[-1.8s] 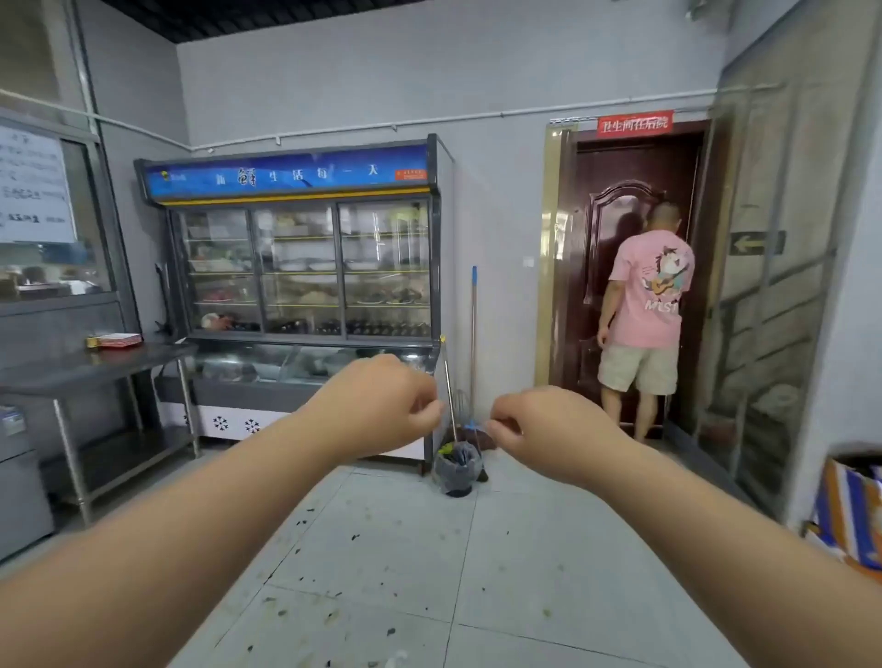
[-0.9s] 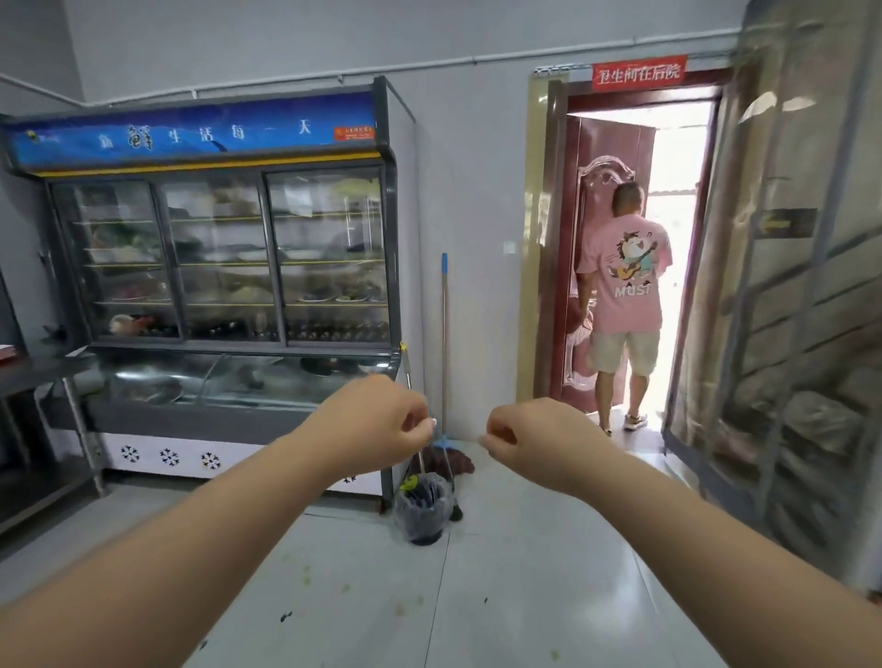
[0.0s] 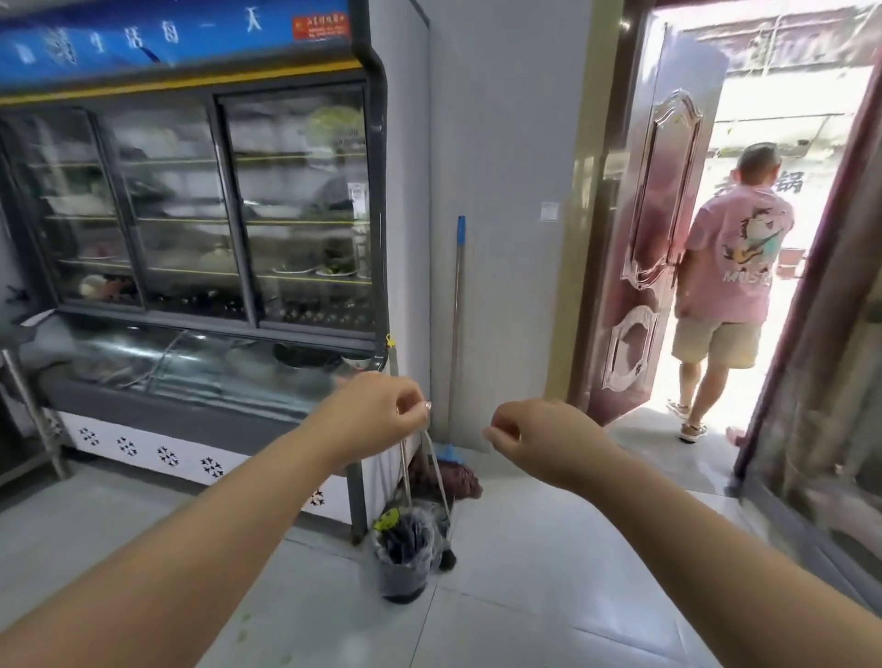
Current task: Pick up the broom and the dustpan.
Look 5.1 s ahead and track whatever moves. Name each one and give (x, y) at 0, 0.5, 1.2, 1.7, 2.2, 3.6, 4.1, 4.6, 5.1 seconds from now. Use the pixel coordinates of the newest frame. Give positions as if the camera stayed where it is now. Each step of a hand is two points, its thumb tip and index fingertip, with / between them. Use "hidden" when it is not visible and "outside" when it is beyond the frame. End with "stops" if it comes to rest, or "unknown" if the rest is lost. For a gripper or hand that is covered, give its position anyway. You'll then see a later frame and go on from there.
grey broom with yellow tip: (404, 461) (404, 461) (404, 461) (404, 461) (404, 461) (387, 449) (414, 434) (454, 449) (472, 469)
grey dustpan: (433, 510) (433, 510) (433, 510) (433, 510) (433, 510) (424, 509) (450, 504) (495, 530) (505, 554)
left hand: (429, 403)/(423, 419) (442, 344)/(440, 353) (462, 314)/(457, 324) (431, 314)/(434, 320) (409, 339)/(417, 340) (415, 429)/(414, 425) (453, 435)/(453, 425) (488, 448)/(484, 445) (507, 468)/(505, 470)
right hand: (483, 418)/(493, 433) (476, 354)/(478, 362) (485, 318)/(487, 325) (450, 315)/(454, 320) (421, 341)/(428, 340) (396, 425)/(400, 421) (424, 407)/(426, 405) (467, 420)/(465, 413) (498, 434)/(483, 447)

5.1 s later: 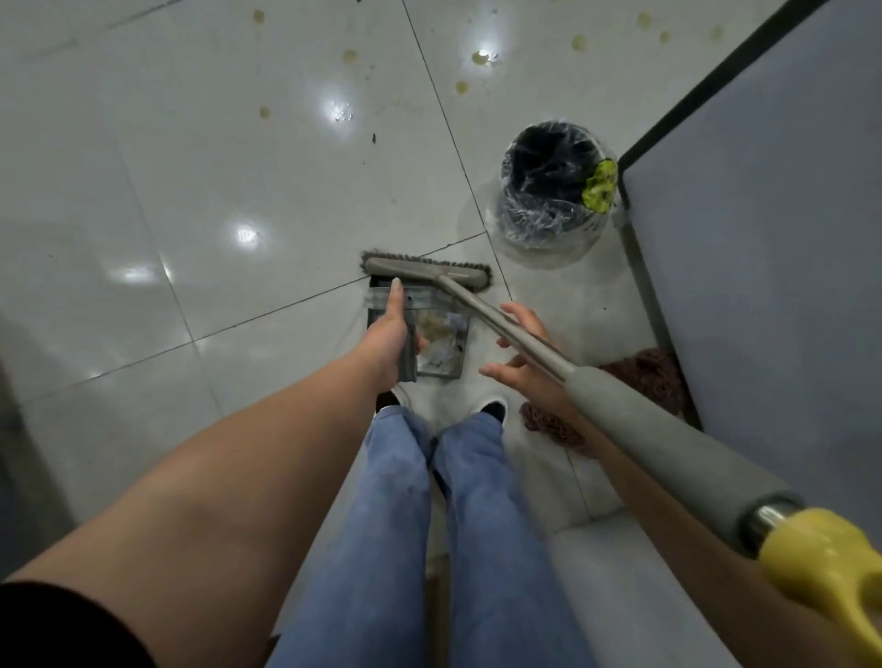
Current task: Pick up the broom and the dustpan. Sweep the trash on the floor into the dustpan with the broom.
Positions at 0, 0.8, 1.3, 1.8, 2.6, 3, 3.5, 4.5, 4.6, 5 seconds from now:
grey broom with yellow tip: (521, 337) (519, 343) (518, 358) (499, 235) outside outside outside outside outside outside
grey dustpan: (425, 328) (421, 327) (419, 329) (385, 282) (342, 87) outside outside outside outside outside
left hand: (396, 276)/(425, 323) (377, 272)/(388, 314) (381, 286)/(403, 328) (232, 89)/(270, 196) outside outside outside outside outside outside
right hand: (478, 371)/(494, 306) (501, 318)/(487, 320) (486, 329)/(489, 347) (489, 246)/(482, 243) outside outside outside outside outside outside

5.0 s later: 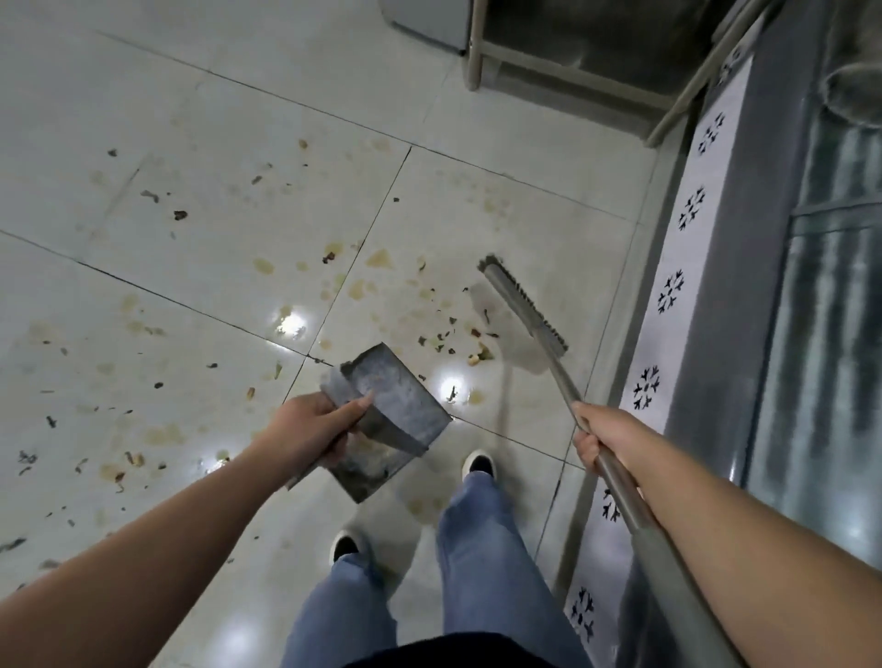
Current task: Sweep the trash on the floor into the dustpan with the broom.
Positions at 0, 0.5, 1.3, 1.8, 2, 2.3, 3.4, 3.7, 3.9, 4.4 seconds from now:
grey broom with yellow tip: (583, 416) (561, 338) (514, 367) (376, 435) (353, 450) (319, 459) (313, 641) outside outside outside
grey dustpan: (382, 419) (424, 338) (335, 412) (253, 450) (170, 482) (91, 512) outside outside outside outside
food scraps: (462, 344) (463, 344) (405, 384) (338, 407) (316, 409) (313, 408) (276, 446) (268, 451) (270, 448) (257, 450)
left hand: (369, 396)/(338, 433) (409, 327)/(384, 365) (322, 395)/(302, 437) (248, 446)/(231, 479) (183, 472)/(158, 508) (126, 505)/(94, 545) outside outside outside outside
right hand: (571, 408)/(574, 420) (549, 333)/(557, 333) (508, 360)/(506, 366) (356, 425)/(356, 431) (346, 440)/(339, 457) (318, 452)/(301, 457) (304, 617)/(295, 641) (273, 642)/outside (268, 667)/outside outside

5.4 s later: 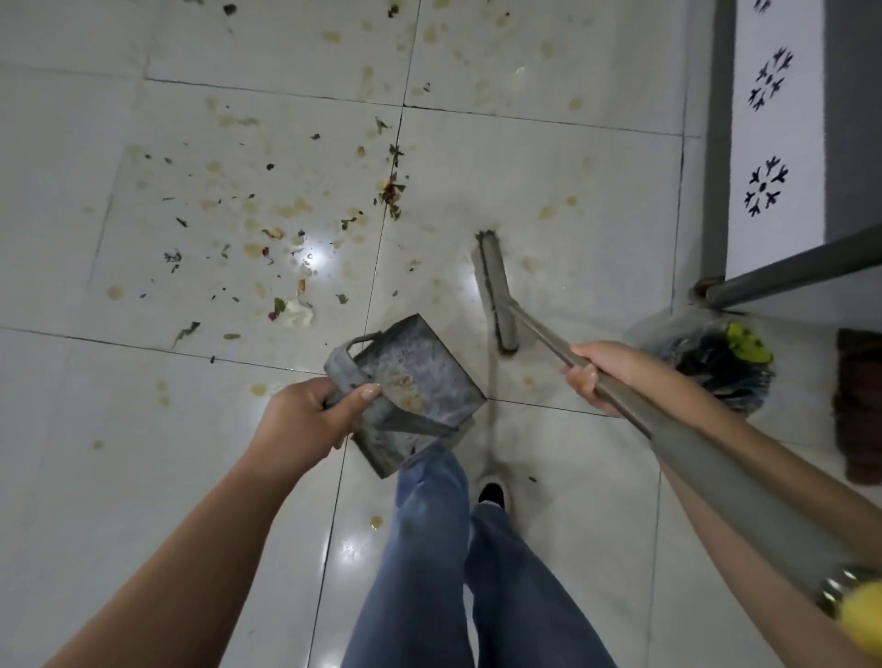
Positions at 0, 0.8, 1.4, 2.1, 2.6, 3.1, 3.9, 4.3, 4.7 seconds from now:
grey broom with yellow tip: (586, 372) (432, 317) (398, 296) (548, 460) (528, 594) (309, 431) (378, 580) (331, 562) (297, 491)
grey dustpan: (409, 393) (250, 284) (227, 230) (368, 259) (416, 299) (238, 311) (205, 347) (225, 357) (198, 340)
left hand: (369, 381)/(355, 419) (247, 301)/(218, 324) (240, 253)/(200, 272) (387, 277)/(348, 284) (423, 337)/(396, 326) (220, 334)/(177, 330) (210, 370)/(165, 370) (226, 420)/(227, 407) (208, 373)/(213, 369)
right hand: (569, 350)/(572, 368) (427, 302)/(420, 300) (395, 280)/(389, 281) (548, 441)/(545, 453) (541, 581)/(536, 586) (320, 402)/(303, 410) (395, 555)/(378, 565) (346, 532)/(326, 550) (310, 472)/(297, 479)

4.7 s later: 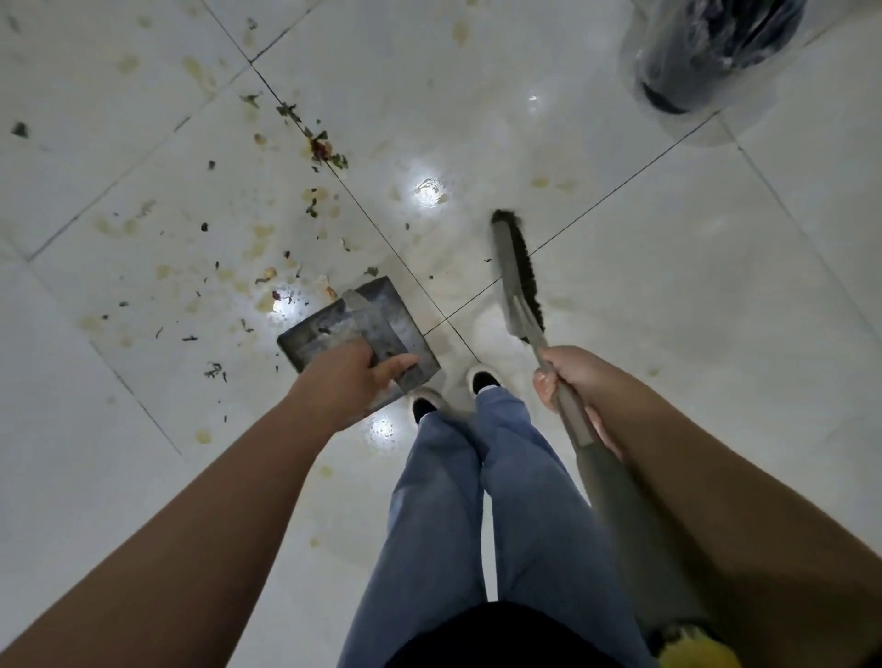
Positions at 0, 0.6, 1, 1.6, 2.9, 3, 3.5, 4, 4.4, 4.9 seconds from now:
grey broom with yellow tip: (554, 376) (505, 362) (455, 324) (427, 94) outside outside outside outside outside outside
grey dustpan: (360, 342) (295, 408) (297, 398) (197, 166) outside outside outside outside outside outside
left hand: (400, 353)/(389, 358) (316, 397)/(293, 442) (261, 388)/(242, 442) (121, 144)/(127, 224) outside outside outside outside outside outside
right hand: (543, 359)/(549, 364) (494, 348)/(491, 357) (433, 311)/(442, 326) (398, 81)/(405, 82) outside outside outside outside outside outside

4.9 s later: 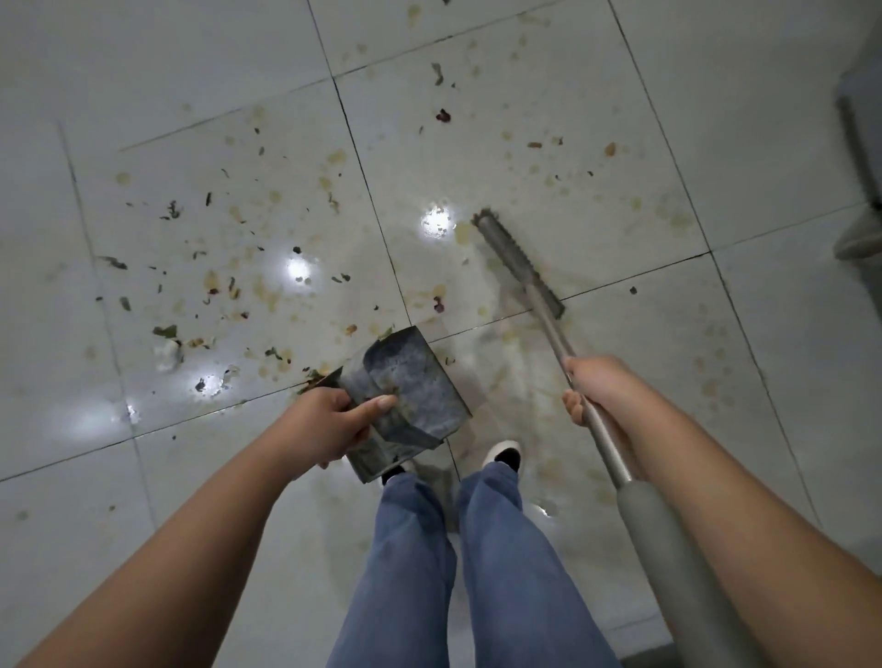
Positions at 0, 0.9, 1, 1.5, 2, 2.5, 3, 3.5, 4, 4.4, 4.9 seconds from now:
grey broom with yellow tip: (579, 383) (329, 445) (297, 458) (194, 431) (264, 335) (178, 333) (14, 551) outside outside outside outside
grey dustpan: (397, 401) (80, 518) (57, 526) outside (46, 487) (18, 480) outside outside outside outside outside
food scraps: (311, 377) (317, 378) (317, 378) (240, 377) (244, 364) (231, 370) (198, 389) stops
left hand: (392, 396)/(360, 435) (82, 502)/(53, 557) (61, 514)/(43, 567) outside (55, 483)/(30, 540) (26, 474)/outside outside outside outside outside outside
right hand: (558, 367)/(559, 382) (325, 433)/(315, 449) (292, 442)/(282, 456) (185, 418)/(171, 432) (261, 329)/(246, 332) (165, 332)/(157, 337) (12, 553)/outside outside outside outside outside

